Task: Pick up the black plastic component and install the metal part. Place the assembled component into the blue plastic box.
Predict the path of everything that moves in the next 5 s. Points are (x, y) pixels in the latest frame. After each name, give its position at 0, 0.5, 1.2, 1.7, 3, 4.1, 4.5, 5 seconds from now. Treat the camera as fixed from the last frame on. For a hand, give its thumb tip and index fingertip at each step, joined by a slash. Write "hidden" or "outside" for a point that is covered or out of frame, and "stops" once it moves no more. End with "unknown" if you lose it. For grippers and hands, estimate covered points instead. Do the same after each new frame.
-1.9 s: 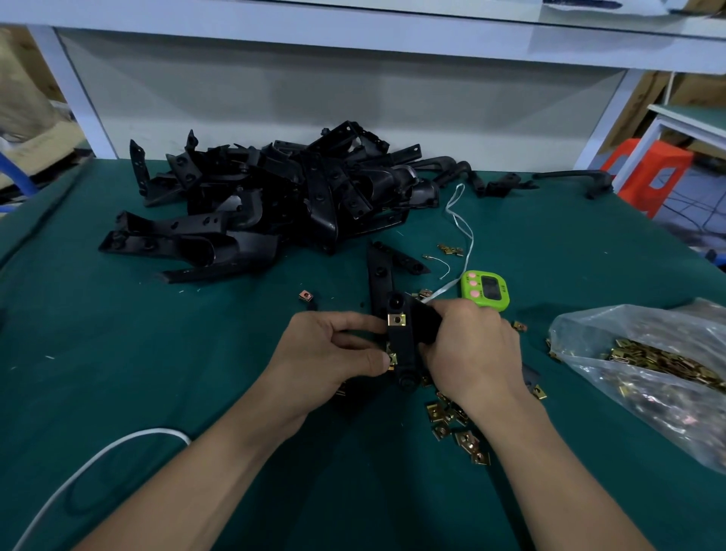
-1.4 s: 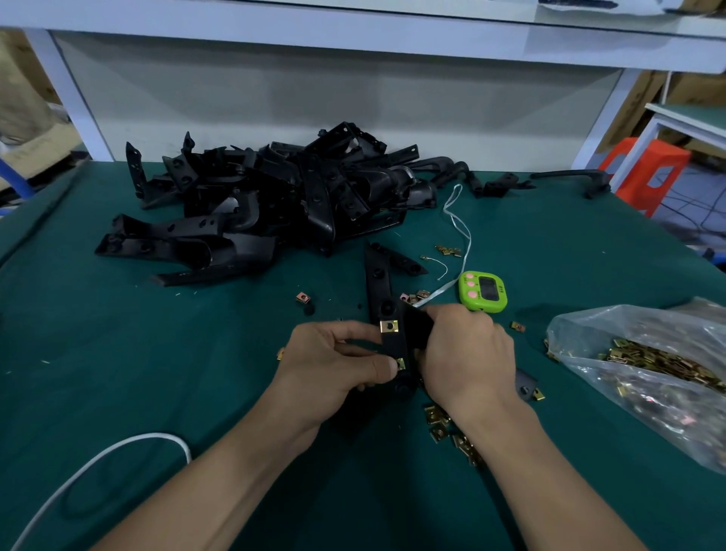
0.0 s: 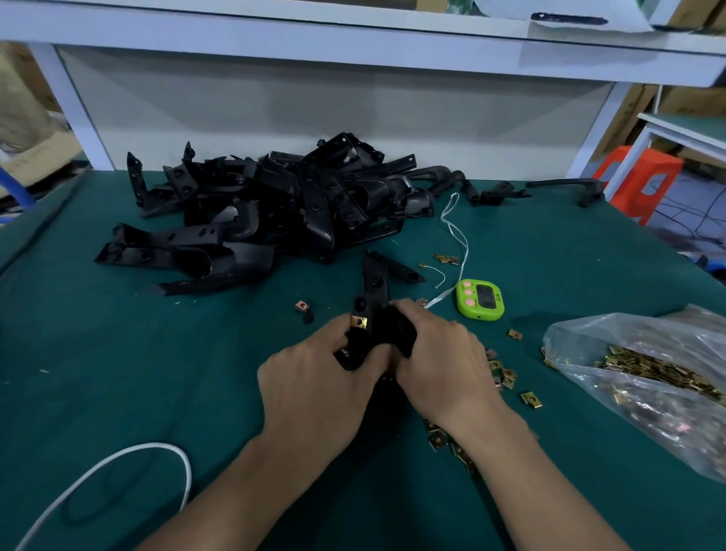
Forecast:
black plastic bracket: (386, 329) (386, 320) outside outside hidden hidden hidden hidden
black plastic bracket: (375, 284) (375, 284) (375, 284) hidden (377, 310) (444, 303) (445, 312) (418, 332)
left hand: (386, 340)/(371, 337) (367, 318)/(367, 328) outside outside (331, 323)/(340, 317) (421, 347)/(417, 357) (384, 359)/(391, 341) (377, 363)/(384, 364)
right hand: (382, 344)/(386, 302) (406, 360)/(395, 326) outside outside (353, 273)/(375, 239) (454, 329)/(455, 302) (450, 337)/(444, 308) (426, 359)/(431, 352)

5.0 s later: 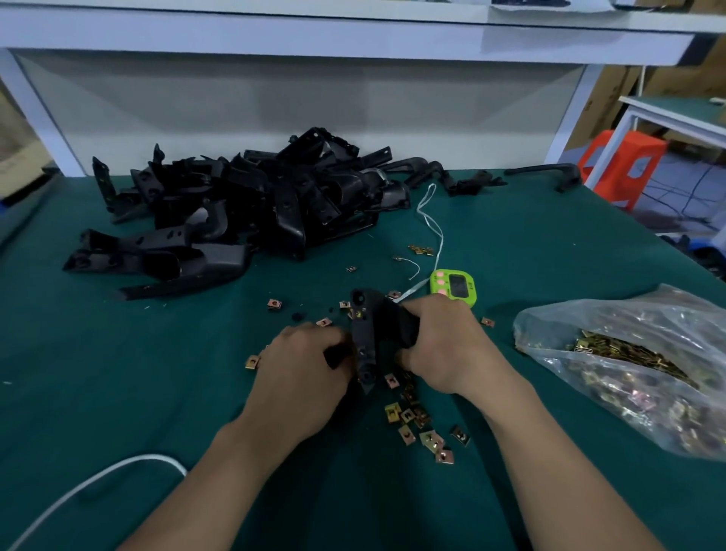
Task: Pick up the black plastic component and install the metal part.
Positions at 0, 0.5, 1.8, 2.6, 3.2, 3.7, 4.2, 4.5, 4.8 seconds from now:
black plastic bracket: (389, 324) (401, 312) (384, 327) (377, 330) (368, 331) (428, 295) (426, 298) (419, 301) (412, 304)
brass clip nut: hidden (370, 329) (351, 324) (349, 330) (385, 298) (409, 278) (405, 279) (398, 282) (390, 286)
left hand: (347, 357)/(353, 358) (365, 349)/(373, 333) (347, 327)/(350, 313) (348, 335)/(354, 314) (351, 323)/(354, 307) (365, 369)/(373, 357) (339, 353)/(359, 343) (344, 350)/(358, 320) (339, 330)/(304, 271)
right hand: (397, 351)/(401, 344) (370, 342)/(373, 325) (397, 339)/(384, 299) (411, 339)/(399, 331) (400, 341)/(387, 328) (437, 311)/(440, 301) (432, 316)/(434, 304) (419, 318)/(426, 302) (410, 319)/(415, 297)

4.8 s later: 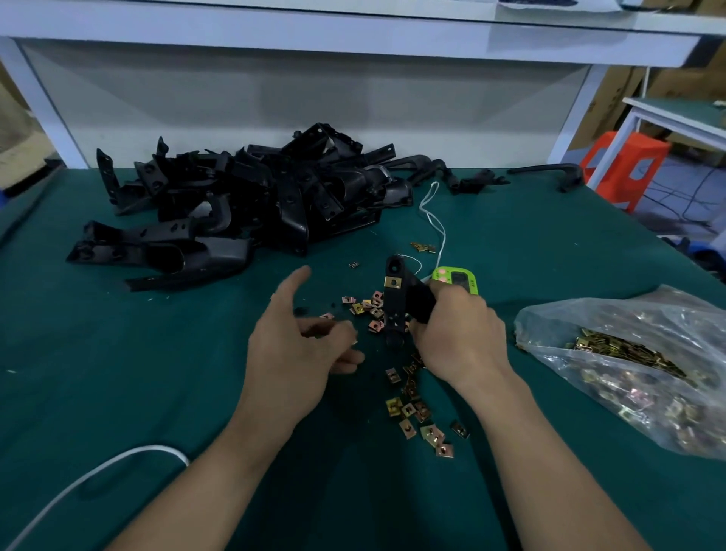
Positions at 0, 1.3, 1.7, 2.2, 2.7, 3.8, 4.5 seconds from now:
black plastic bracket: (415, 300) (406, 306) (400, 319) (388, 331) (395, 316) (387, 321) (398, 300)
brass clip nut: (392, 282) (386, 287) (377, 309) (365, 328) (369, 308) (361, 319) (370, 292)
brass clip nut: (354, 340) (371, 336) (377, 351) hidden hidden (378, 354) (378, 330)
left hand: (342, 325)/(308, 265) (362, 329)/(371, 304) (372, 339)/(376, 293) (378, 366)/(366, 281) (371, 345)/(360, 294) (373, 357)/(365, 305) (367, 327)/(374, 296)
right hand: (412, 315)/(417, 294) (401, 322)/(399, 301) (406, 332)/(392, 311) (408, 345)/(389, 323) (408, 327)/(401, 315) (412, 335)/(397, 319) (424, 314)/(414, 306)

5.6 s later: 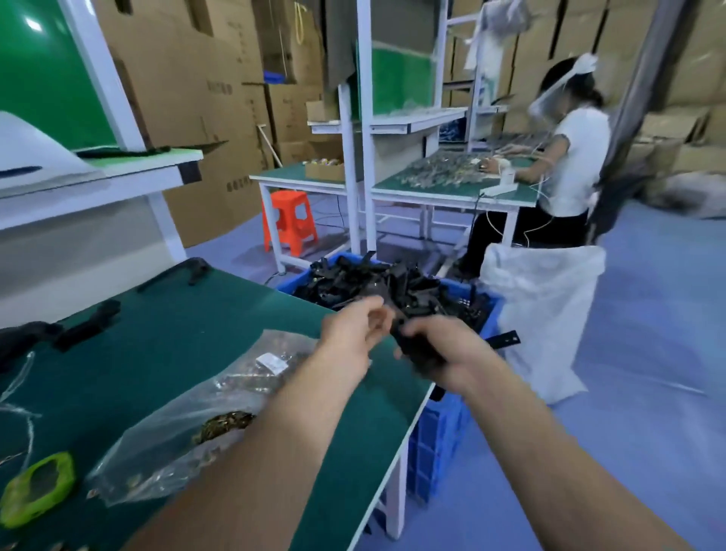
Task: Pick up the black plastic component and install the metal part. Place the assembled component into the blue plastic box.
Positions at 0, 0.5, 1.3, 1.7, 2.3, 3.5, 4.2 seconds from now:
left hand: (388, 311)/(386, 317) (270, 322)/(296, 306) outside outside outside outside outside
right hand: (400, 332)/(394, 336) (283, 316)/(277, 320) outside outside outside outside outside

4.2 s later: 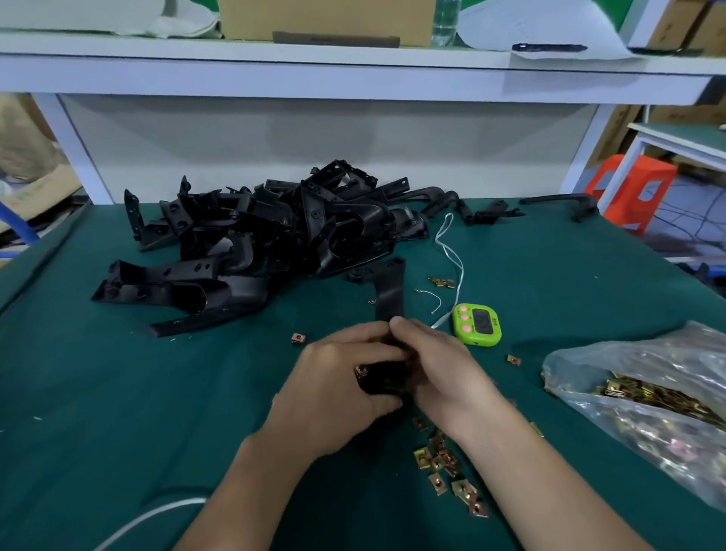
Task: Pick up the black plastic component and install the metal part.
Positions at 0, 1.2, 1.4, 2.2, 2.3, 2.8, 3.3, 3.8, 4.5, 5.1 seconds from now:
black plastic bracket: (389, 341) (458, 302) (442, 311) (433, 339) (431, 332) (433, 329) (427, 332) (420, 339) (418, 345) (400, 360)
copper-coloured clip nut: hidden hidden hidden hidden hidden (379, 338) (382, 344) (375, 349) (378, 346) (368, 355)
left hand: (395, 400)/(409, 351) (390, 414)/(393, 399) (384, 409)/(380, 409) (382, 378)/(385, 372) (388, 378)/(399, 360) (376, 342)/(380, 338) (378, 344)/(385, 354) (379, 362)/(377, 340) (373, 352)/(371, 338) (375, 361)/(374, 317)
right hand: (388, 322)/(376, 329) (441, 323)/(449, 334) (435, 335)/(437, 341) (419, 370)/(448, 375) (411, 365)/(443, 372) (426, 341)/(440, 348) (457, 342)/(443, 337) (453, 351)/(434, 338) (461, 357)/(429, 339) (435, 372)/(404, 347)

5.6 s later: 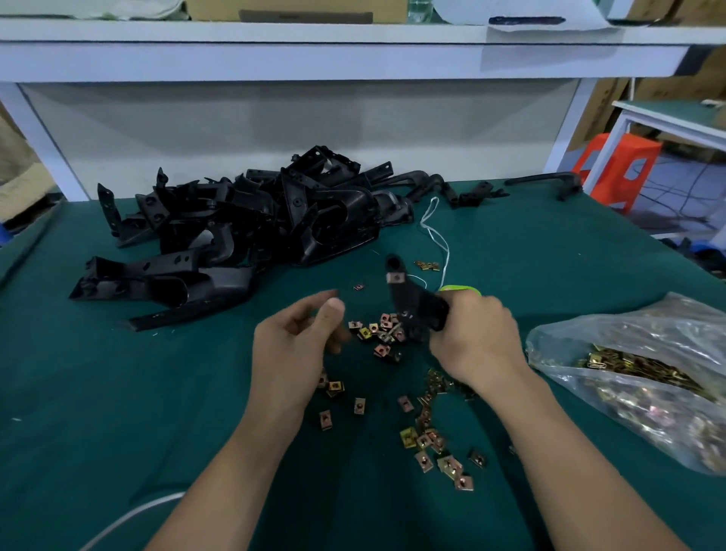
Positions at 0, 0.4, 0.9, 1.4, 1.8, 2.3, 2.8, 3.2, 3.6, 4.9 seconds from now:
black plastic bracket: (423, 307) (411, 316) (433, 268) (400, 320) (419, 271) (424, 271) (410, 273) (419, 269) (401, 299) (418, 333)
copper-coloured clip nut: (395, 277) (382, 285) (432, 232) (378, 282) (430, 241) (443, 249) (427, 251) (440, 247) (407, 288) (387, 302)
brass clip nut: hidden hidden hidden hidden (382, 342) (380, 336) (370, 330) (368, 334) (373, 346) hidden
left hand: (335, 303)/(336, 295) (342, 341)/(357, 332) (381, 356)/(386, 325) (369, 363)/(385, 338) (382, 353)/(388, 328) (384, 345)/(379, 321) (370, 344)/(370, 326) (364, 343)/(372, 332) (363, 351)/(377, 348) (348, 384)/(366, 379)
right hand: (442, 330)/(431, 319) (407, 331)/(412, 327) (408, 323)/(408, 335) (397, 343)/(415, 355) (381, 337)/(390, 348) (380, 327)/(384, 341) (368, 336)/(372, 342) (371, 334)/(377, 341) (385, 351)/(376, 341) (412, 355)/(429, 358)

